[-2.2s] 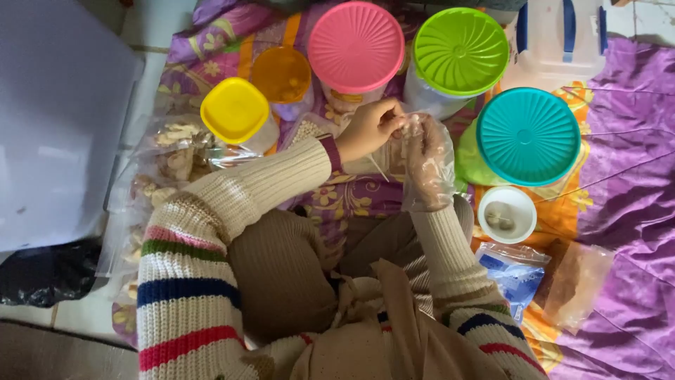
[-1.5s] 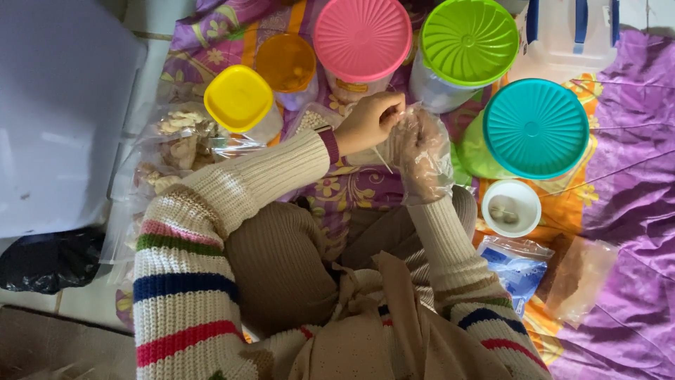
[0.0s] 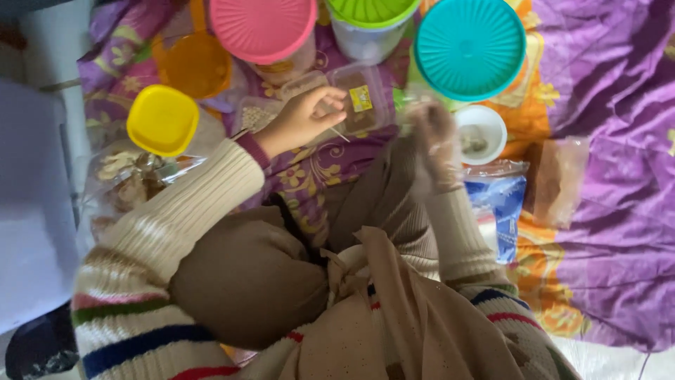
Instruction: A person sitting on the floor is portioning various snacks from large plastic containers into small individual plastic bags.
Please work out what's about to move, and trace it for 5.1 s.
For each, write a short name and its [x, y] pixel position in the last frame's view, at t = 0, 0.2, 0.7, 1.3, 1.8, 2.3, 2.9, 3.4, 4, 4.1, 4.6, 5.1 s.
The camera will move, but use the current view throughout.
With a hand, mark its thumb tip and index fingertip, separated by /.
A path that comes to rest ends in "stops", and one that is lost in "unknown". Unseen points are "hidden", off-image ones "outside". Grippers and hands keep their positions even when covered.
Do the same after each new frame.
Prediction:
small clear zip bag with a snack portion: [420, 114] [487, 133] [424, 130] [424, 125] [434, 123] stops
pack of plastic bags with yellow label: hidden [473, 229] [473, 229] [473, 229] [473, 229] [484, 220] [500, 221] [496, 210] [501, 166] [491, 165] [475, 160] [498, 155]
small pack of zip bags with red stripe: [485, 227] [485, 227] [485, 227] [485, 227] [490, 220] [496, 214] [523, 237] [525, 235] [530, 234] stops
left hand: [344, 115]/[345, 95] [340, 140]/[343, 126] [291, 156]/[294, 144] [289, 161]/[295, 149] [313, 161]/[317, 151] [367, 154]/[368, 146] [383, 150]/[383, 144] [403, 148]/[404, 142] [450, 146]/[477, 144] [450, 145]/[472, 139] [443, 155]/[448, 145] [461, 128]/[460, 131]
right hand: [412, 108]/[412, 113] [484, 131]/[487, 134] [420, 144]/[429, 144] [401, 135]/[417, 138] [488, 183]/[506, 173] [477, 208]/[504, 208] [454, 207]/[499, 217] [462, 213]/[498, 207] [453, 165]/[491, 168] [453, 168]/[485, 171] [435, 153]/[473, 163] [445, 158]/[490, 165]

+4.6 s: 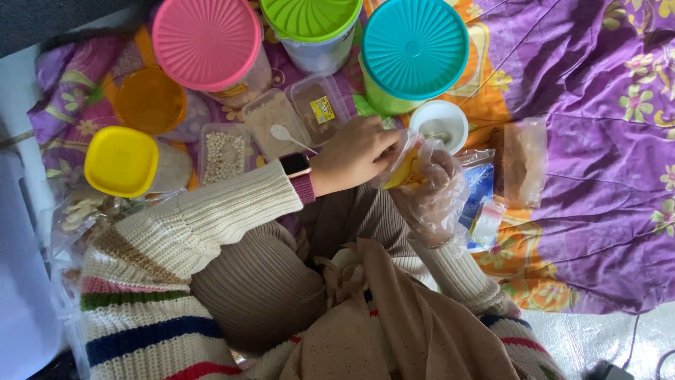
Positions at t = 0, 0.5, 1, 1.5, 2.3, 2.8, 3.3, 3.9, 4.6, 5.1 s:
pack of plastic bags with yellow label: [406, 167] [418, 162] [429, 166] [414, 169] [401, 172] [402, 170] [405, 173] [439, 184] [438, 205] [436, 220]
small clear zip bag: hidden hidden hidden hidden [362, 181] [363, 180] [362, 183] [368, 161] [336, 156] [331, 161]
small clear zip bag: hidden [400, 156] [358, 192] [345, 203] [347, 192] [351, 193] [352, 194] [354, 175] [324, 162] [268, 195]
left hand: [391, 160]/[392, 150] [398, 134]/[397, 137] [388, 147]/[387, 169] [398, 157]/[394, 153] [382, 174]/[387, 156] [387, 154]/[387, 158] [389, 153]/[398, 152] [380, 124]/[389, 126] [329, 134]/[330, 136] [288, 152]/[284, 149]
right hand: [387, 158]/[422, 163] [395, 162]/[437, 163] [410, 156]/[451, 161] [397, 172]/[432, 171] [377, 174]/[411, 172] [382, 177]/[416, 172] [385, 176]/[420, 171] [414, 176]/[453, 174] [385, 160]/[415, 135] [339, 151]/[341, 151]

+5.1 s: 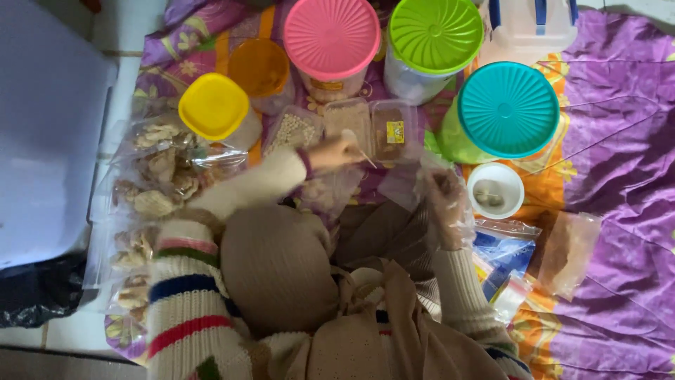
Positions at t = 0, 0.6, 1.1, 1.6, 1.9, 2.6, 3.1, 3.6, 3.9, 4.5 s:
small clear zip bag: [409, 182] [418, 178] [442, 181] [448, 184] [449, 183] [451, 183] [456, 173] [474, 155] [470, 136] [466, 134]
left hand: [365, 160]/[359, 156] [352, 177]/[347, 166] [466, 152]/[489, 139] [461, 160]/[475, 152] [453, 155]/[463, 144] [459, 161]/[465, 154] [455, 168]/[460, 161] [463, 164]/[461, 156] [464, 169]/[461, 161] [455, 165]/[455, 161]
right hand: [421, 175]/[422, 177] [427, 177]/[429, 177] [451, 173]/[465, 180] [458, 177]/[471, 179] [462, 175]/[471, 173] [463, 177]/[470, 172] [469, 173]/[481, 171] [470, 167]/[485, 166] [458, 155]/[465, 165] [456, 162]/[459, 160]

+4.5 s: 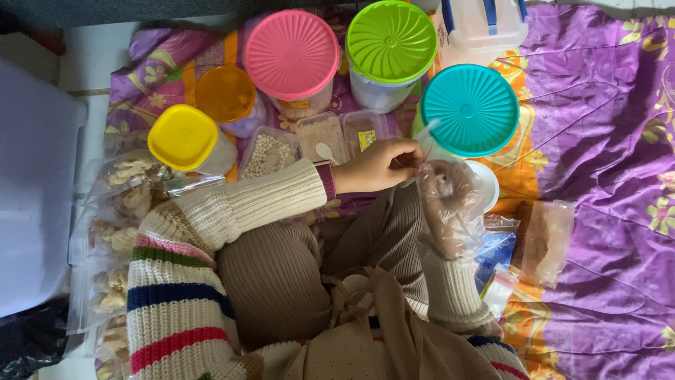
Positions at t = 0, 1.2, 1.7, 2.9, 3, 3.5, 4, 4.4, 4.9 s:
small clear zip bag: [427, 141] [425, 141] [411, 165] [386, 162] [380, 157] [359, 170] [358, 185] [356, 194] [371, 206]
left hand: [421, 172]/[421, 167] [423, 156]/[430, 157] [409, 151]/[407, 160] [384, 162]/[377, 163] [374, 179]/[385, 135] [365, 191]/[368, 153] [370, 203]/[372, 160] [357, 212]/[366, 183] [373, 226]/[384, 191]
right hand: [420, 170]/[423, 167] [445, 163]/[447, 163] [424, 168]/[412, 162] [386, 157]/[389, 158] [391, 161]/[393, 161] [380, 169]/[378, 167] [360, 177]/[356, 173] [351, 195]/[352, 188] [367, 211]/[382, 183]

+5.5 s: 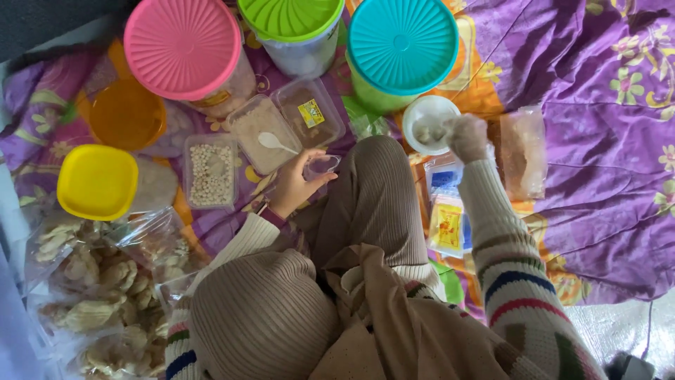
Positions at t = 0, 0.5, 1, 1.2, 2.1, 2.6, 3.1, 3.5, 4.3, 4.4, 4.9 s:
small clear zip bag: [321, 167] [321, 166] [319, 161] [312, 164] [313, 158] [312, 181] [316, 171] [299, 167] [305, 139] stops
left hand: [337, 176]/[325, 153] [338, 173]/[323, 152] [335, 171]/[318, 147] [337, 169]/[315, 143] [325, 155]/[315, 141] [312, 196]/[296, 183] [311, 183]/[307, 177] [292, 165]/[291, 164] [299, 163]/[301, 160] [296, 161]/[297, 161] [302, 164]/[297, 156]
right hand: [455, 131]/[456, 127] [441, 128]/[450, 128] [387, 128]/[386, 117] [324, 165]/[325, 155] [335, 162]/[336, 151] [326, 172]/[327, 159] [330, 178]/[328, 160] [301, 163]/[296, 149] [312, 127]/[317, 142] stops

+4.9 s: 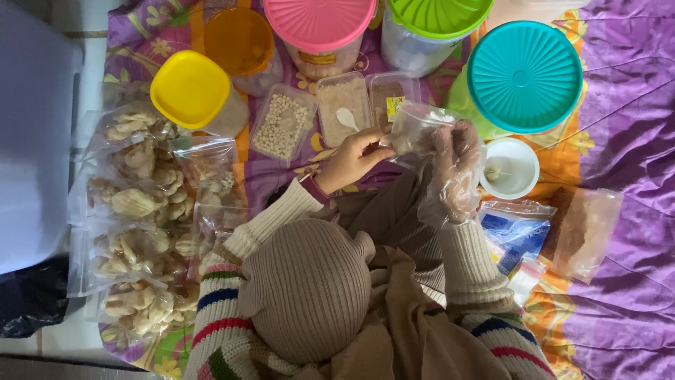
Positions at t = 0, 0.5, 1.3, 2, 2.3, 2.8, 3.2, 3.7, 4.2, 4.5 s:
small clear zip bag: [416, 130] [416, 131] [416, 125] [414, 127] [413, 130] [412, 130] [410, 133] [404, 136] [403, 138] [398, 126]
left hand: [393, 152]/[389, 143] [397, 151]/[386, 157] [392, 145]/[394, 141] [401, 152]/[389, 162] [405, 171]/[400, 136] [404, 159]/[407, 138] [394, 146]/[390, 140] [394, 138]/[384, 140] [393, 141]/[386, 138] [390, 146]/[386, 129]
right hand: [439, 124]/[435, 138] [409, 134]/[411, 146] [420, 126]/[423, 133] [416, 127]/[415, 137] [422, 130]/[422, 137] [419, 131]/[421, 136] [406, 135]/[414, 134] [409, 142]/[419, 144] [407, 137]/[409, 134] [418, 128]/[419, 127]

